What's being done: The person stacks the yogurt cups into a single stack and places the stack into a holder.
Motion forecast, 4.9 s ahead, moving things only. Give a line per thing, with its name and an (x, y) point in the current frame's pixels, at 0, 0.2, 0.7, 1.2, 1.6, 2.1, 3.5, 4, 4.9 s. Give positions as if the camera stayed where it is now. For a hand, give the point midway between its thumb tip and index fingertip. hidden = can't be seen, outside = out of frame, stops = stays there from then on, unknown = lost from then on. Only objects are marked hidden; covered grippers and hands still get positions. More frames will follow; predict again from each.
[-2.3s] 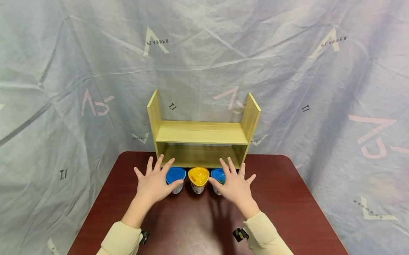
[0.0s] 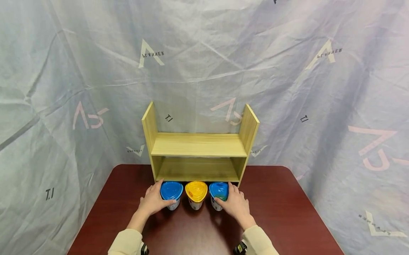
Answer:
yogurt cup with blue-green lid: (219, 194) (218, 194) (220, 194) (220, 194) (220, 194) (220, 194) (225, 184) (223, 179) (204, 171)
right hand: (230, 190) (230, 190) (231, 191) (231, 191) (231, 191) (231, 191) (235, 181) (234, 176) (216, 168)

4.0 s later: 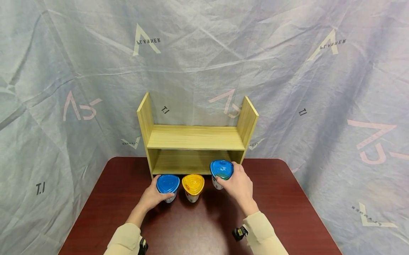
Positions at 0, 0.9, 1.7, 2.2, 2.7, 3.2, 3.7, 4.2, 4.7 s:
yogurt cup with blue-green lid: (221, 173) (202, 166) (191, 167) (185, 167) (178, 168) (170, 170) (167, 170) stops
right hand: (231, 170) (214, 162) (202, 162) (196, 162) (189, 163) (181, 164) (178, 165) stops

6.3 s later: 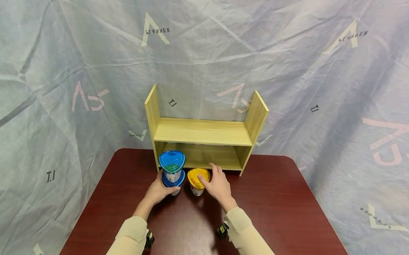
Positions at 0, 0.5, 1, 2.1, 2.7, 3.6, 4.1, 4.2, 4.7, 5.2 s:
yogurt cup with yellow lid: (197, 181) (200, 180) (201, 180) (202, 180) (204, 177) (205, 171) (206, 165) (206, 165) (206, 162) (205, 159)
right hand: (212, 169) (209, 175) (209, 177) (210, 177) (211, 175) (213, 168) (215, 162) (215, 162) (215, 159) (216, 155)

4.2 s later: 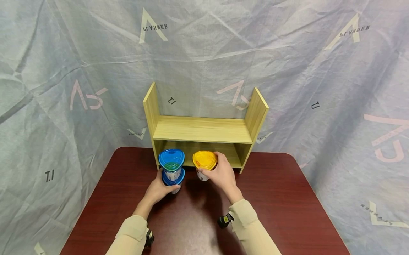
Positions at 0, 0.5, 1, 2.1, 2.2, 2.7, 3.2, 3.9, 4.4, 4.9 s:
yogurt cup with yellow lid: (204, 164) (204, 160) (204, 157) (201, 147) (200, 146) (197, 142) (193, 139) (187, 138) (181, 138) (177, 140)
right hand: (215, 160) (215, 157) (215, 153) (212, 143) (211, 142) (207, 138) (203, 133) (197, 132) (192, 133) (188, 134)

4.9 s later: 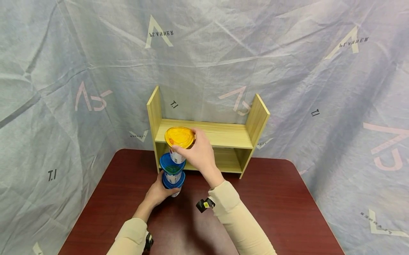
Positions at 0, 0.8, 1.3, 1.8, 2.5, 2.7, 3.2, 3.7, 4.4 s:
yogurt cup with yellow lid: (180, 143) (177, 145) (172, 146) stops
right hand: (190, 138) (187, 138) (184, 140) (183, 140) (184, 140) (184, 140) (185, 140) (212, 138) (265, 146)

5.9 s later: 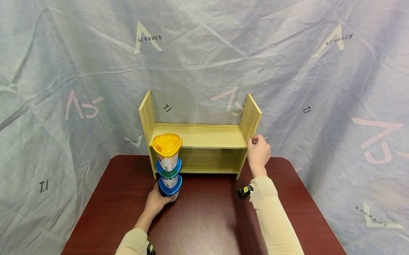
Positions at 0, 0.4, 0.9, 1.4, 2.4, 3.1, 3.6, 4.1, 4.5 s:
yogurt cup with blue lid: (170, 191) (171, 190) (172, 190) (173, 189) (179, 187) (184, 184) (187, 182) (189, 177) (190, 172)
yogurt cup with blue-green lid: (169, 176) (170, 176) (171, 176) (172, 174) (180, 171) (185, 168) (187, 165) (189, 158) (190, 153)
yogurt cup with yellow lid: (167, 150) (167, 150) (169, 150) (170, 148) (180, 147) (188, 142) (188, 138) (191, 130) (192, 122)
left hand: (176, 187) (176, 187) (178, 187) (179, 185) (186, 182) (190, 179) (193, 176) (195, 171) (197, 168)

